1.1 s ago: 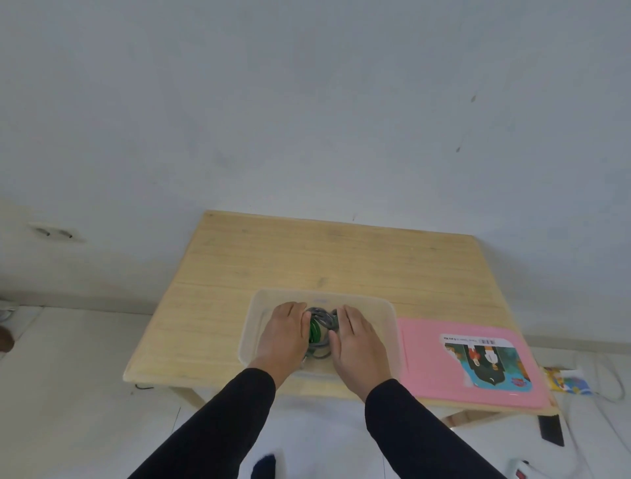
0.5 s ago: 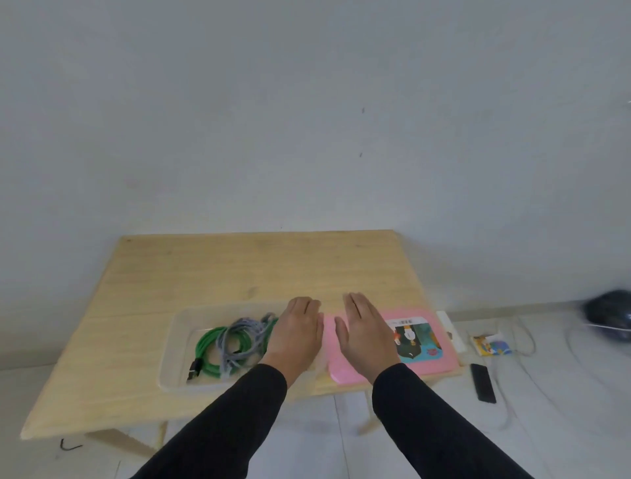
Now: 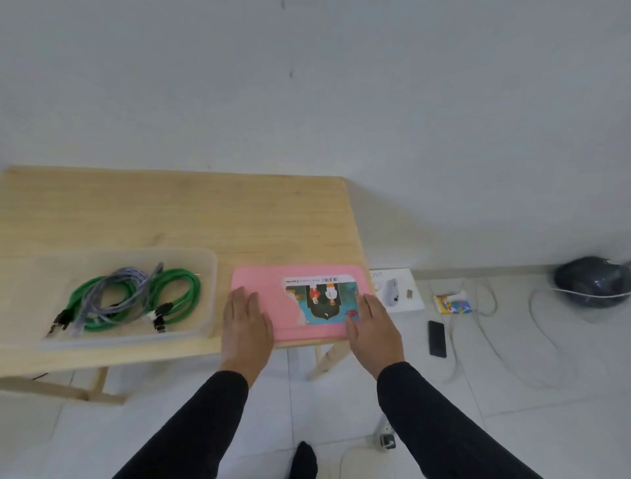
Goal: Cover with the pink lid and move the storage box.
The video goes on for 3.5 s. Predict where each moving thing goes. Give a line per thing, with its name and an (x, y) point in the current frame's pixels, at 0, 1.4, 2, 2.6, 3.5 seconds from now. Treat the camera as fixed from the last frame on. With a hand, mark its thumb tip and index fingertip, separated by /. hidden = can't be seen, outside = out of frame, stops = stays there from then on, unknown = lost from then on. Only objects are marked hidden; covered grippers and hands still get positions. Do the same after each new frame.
pink lid with cartoon sticker: (302, 301) (176, 255) (97, 299) (102, 296) (151, 186)
clear plastic storage box: (114, 298) (114, 298) hidden hidden (159, 225)
left hand: (261, 316)/(252, 308) (81, 270)/(76, 252) (8, 307)/(13, 286) (16, 304)/(24, 275) (79, 190)/(84, 174)
right hand: (350, 316)/(360, 294) (254, 266)/(264, 248) (185, 315)/(202, 295) (186, 305)/(203, 278) (216, 193)/(222, 176)

